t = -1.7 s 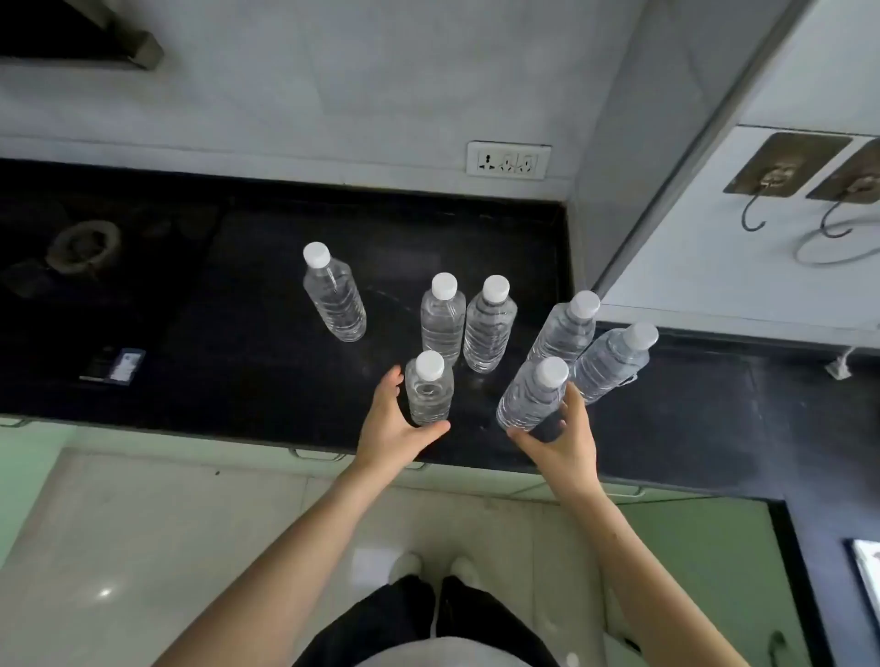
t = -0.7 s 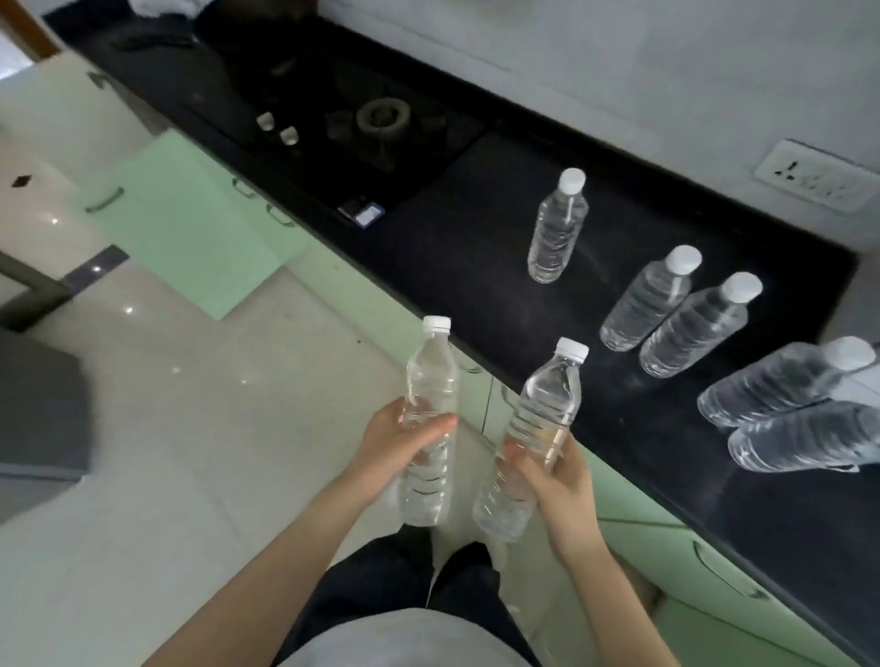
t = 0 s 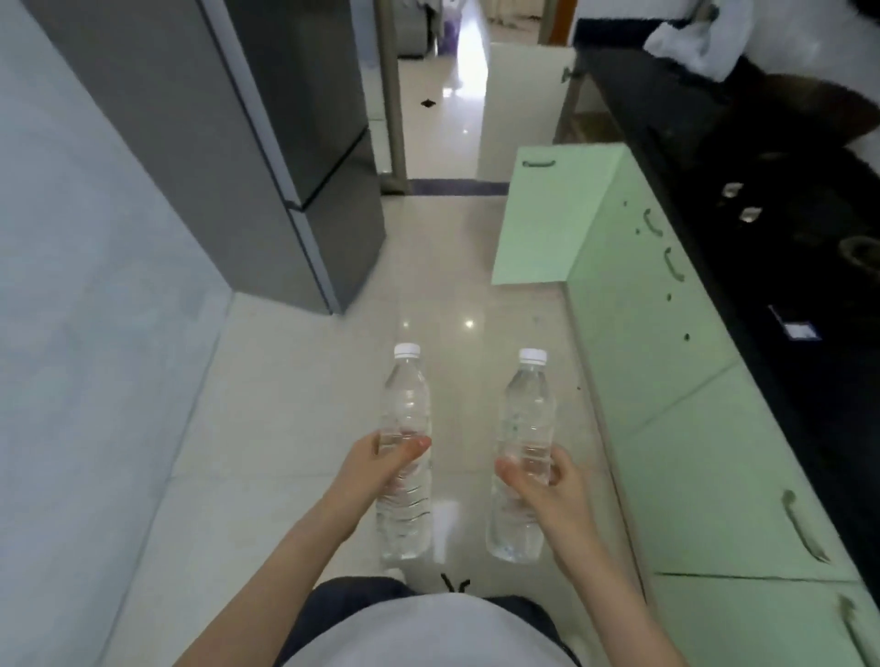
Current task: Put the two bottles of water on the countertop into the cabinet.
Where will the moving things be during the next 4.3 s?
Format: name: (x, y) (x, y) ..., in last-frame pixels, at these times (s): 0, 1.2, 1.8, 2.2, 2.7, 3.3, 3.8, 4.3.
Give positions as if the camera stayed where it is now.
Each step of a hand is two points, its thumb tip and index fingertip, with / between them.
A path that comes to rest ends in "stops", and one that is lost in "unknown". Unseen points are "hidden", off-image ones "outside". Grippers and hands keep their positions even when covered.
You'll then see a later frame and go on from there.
clear water bottle with white cap: (404, 454) (383, 128) (430, 31) (494, 6) (533, 6) (548, 93) (554, 185) (567, 200)
clear water bottle with white cap: (523, 457) (449, 141) (479, 51) (533, 28) (555, 38) (557, 118) (563, 204) (574, 216)
left hand: (434, 439)/(424, 440) (394, 141)/(387, 145) (437, 44)/(433, 51) (500, 22)/(496, 27) (534, 28)/(536, 30) (545, 112)/(546, 113) (554, 198)/(555, 198) (570, 211)/(570, 208)
right hand: (498, 468)/(514, 457) (438, 152)/(447, 149) (468, 61)/(479, 61) (523, 35)/(533, 39) (545, 44)/(553, 51) (546, 123)/(556, 128) (557, 207)/(563, 210) (572, 218)/(572, 221)

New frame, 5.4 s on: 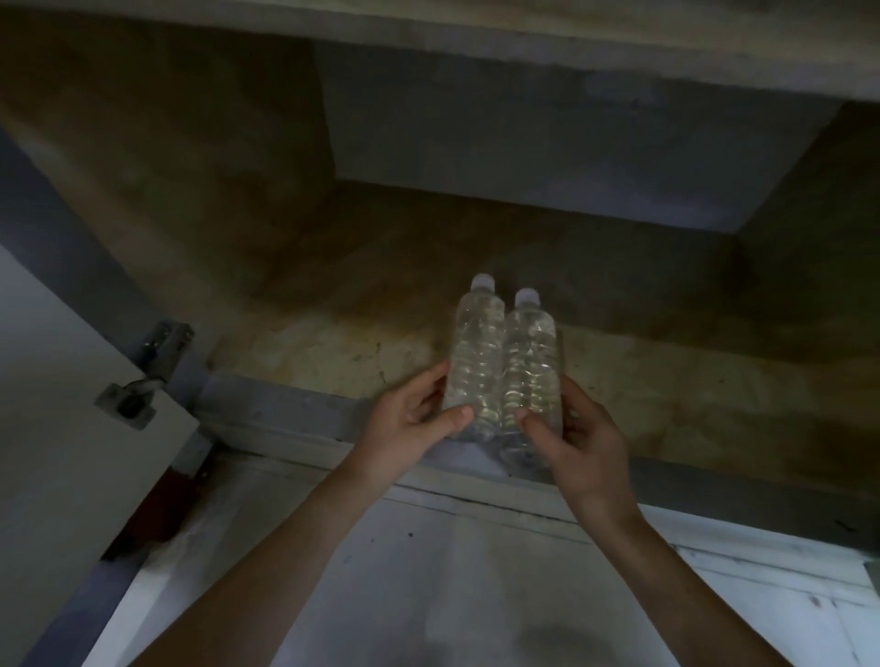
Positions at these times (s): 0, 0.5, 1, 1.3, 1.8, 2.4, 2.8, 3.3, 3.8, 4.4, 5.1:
clear water bottle with white cap: (476, 360) (472, 345) (480, 318) (480, 318) (480, 318) (480, 318) hidden hidden hidden hidden hidden
clear water bottle with white cap: (529, 378) (525, 350) (539, 337) (539, 337) (539, 337) (539, 337) hidden hidden hidden hidden hidden
left hand: (468, 417)/(451, 365) (464, 396)/(451, 350) (437, 528)/(418, 470) unknown
right hand: (520, 411)/(531, 375) (514, 379)/(527, 350) (552, 505)/(570, 459) unknown

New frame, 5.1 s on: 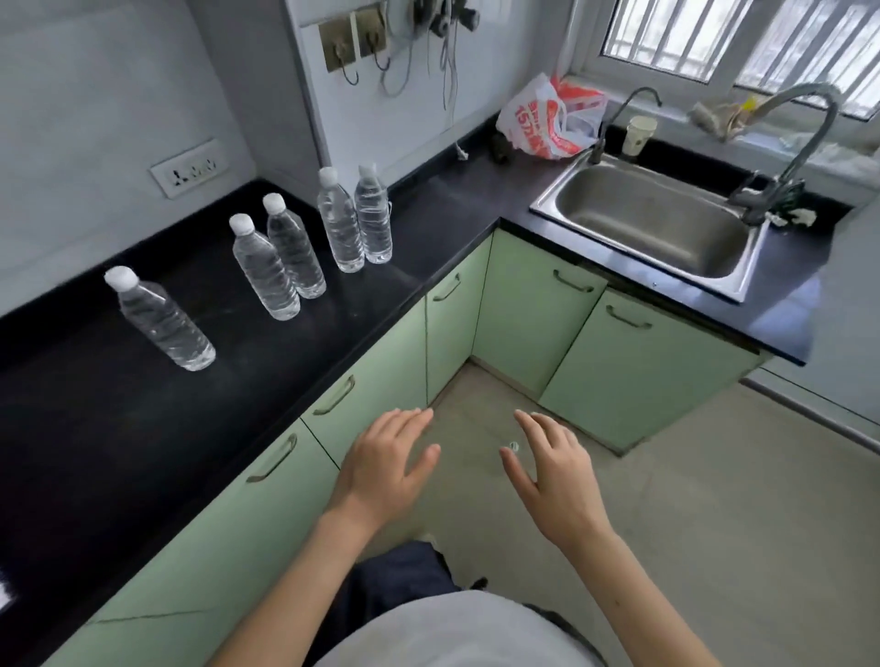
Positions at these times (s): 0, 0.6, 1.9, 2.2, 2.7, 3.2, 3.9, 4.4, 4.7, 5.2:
clear water bottle with white cap: (340, 223) (340, 223) (343, 220) (357, 216) (336, 236) (344, 412) outside hidden hidden hidden
clear water bottle with white cap: (374, 216) (374, 216) (378, 209) (391, 186) (362, 186) (323, 338) outside hidden hidden hidden
left hand: (434, 444)/(429, 420) (388, 286)/(374, 287) (368, 237)/(336, 226) (384, 236)/(355, 223) (364, 255)/(332, 252) (376, 406)/(349, 429) outside unknown
right hand: (507, 447)/(519, 417) (435, 262)/(437, 254) (387, 239)/(384, 224) (403, 219)/(392, 203) (384, 221)/(368, 202) (368, 359)/(336, 346) outside unknown

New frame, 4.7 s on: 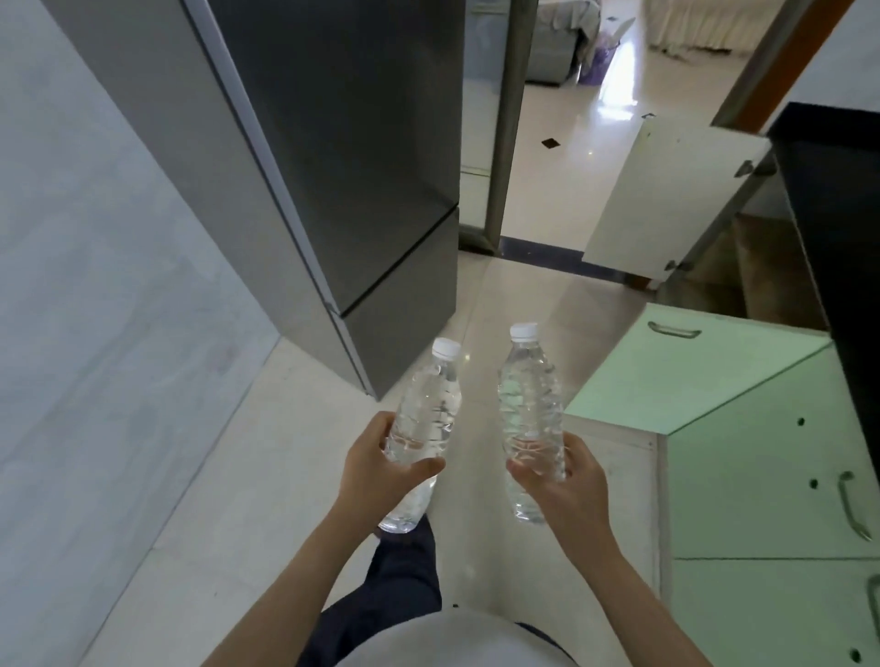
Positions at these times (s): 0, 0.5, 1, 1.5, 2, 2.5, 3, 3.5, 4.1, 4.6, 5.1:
clear water bottle with white cap: (421, 435) (460, 159) (590, 68) (669, 51) (749, 73) (710, 204) (679, 293) (684, 297) (690, 297) (698, 302) (706, 303)
clear water bottle with white cap: (531, 422) (541, 214) (649, 118) (704, 117) (752, 150) (702, 263) (679, 341) (689, 350) (694, 349) (703, 352) (712, 344)
left hand: (438, 465)/(413, 438) (469, 222)/(457, 204) (578, 139)/(572, 121) (647, 115)/(646, 108) (716, 136)/(720, 131) (683, 240)/(686, 240) (668, 317)/(672, 314) (680, 320)/(682, 317) (683, 321)/(690, 316) (684, 322)/(698, 317) (695, 323)/(708, 320)
right hand: (510, 466)/(532, 441) (518, 247)/(540, 237) (624, 145)/(643, 139) (676, 132)/(696, 136) (722, 155)/(734, 166) (681, 261)/(689, 269) (662, 341)/(668, 344) (678, 348)/(678, 355) (688, 348)/(686, 353) (691, 354)/(705, 361) (702, 352)/(712, 346)

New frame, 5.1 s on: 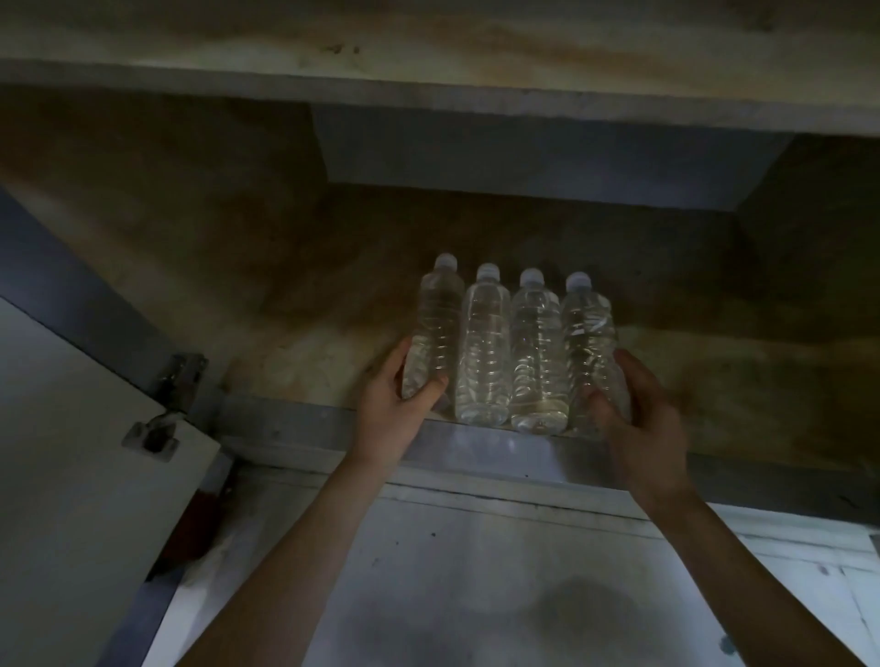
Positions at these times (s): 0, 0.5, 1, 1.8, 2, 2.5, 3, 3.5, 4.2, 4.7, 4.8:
clear water bottle with white cap: (590, 353) (611, 365) (611, 365) (611, 365) (611, 365) hidden hidden hidden hidden hidden hidden

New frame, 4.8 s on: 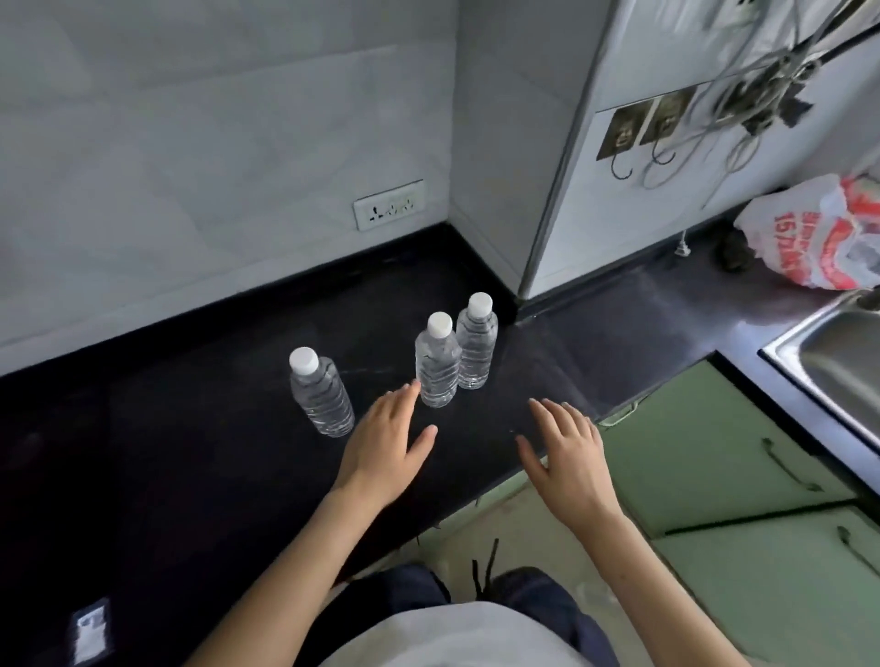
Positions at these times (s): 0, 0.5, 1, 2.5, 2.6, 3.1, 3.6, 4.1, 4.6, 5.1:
clear water bottle with white cap: (476, 342) (476, 342) (475, 339) outside outside hidden hidden hidden hidden hidden
left hand: (433, 424)/(413, 378) (459, 388)/(409, 354) (464, 384)/(433, 364) outside unknown
right hand: (521, 436)/(533, 406) (485, 377)/(488, 331) (481, 371)/(476, 350) outside outside unknown

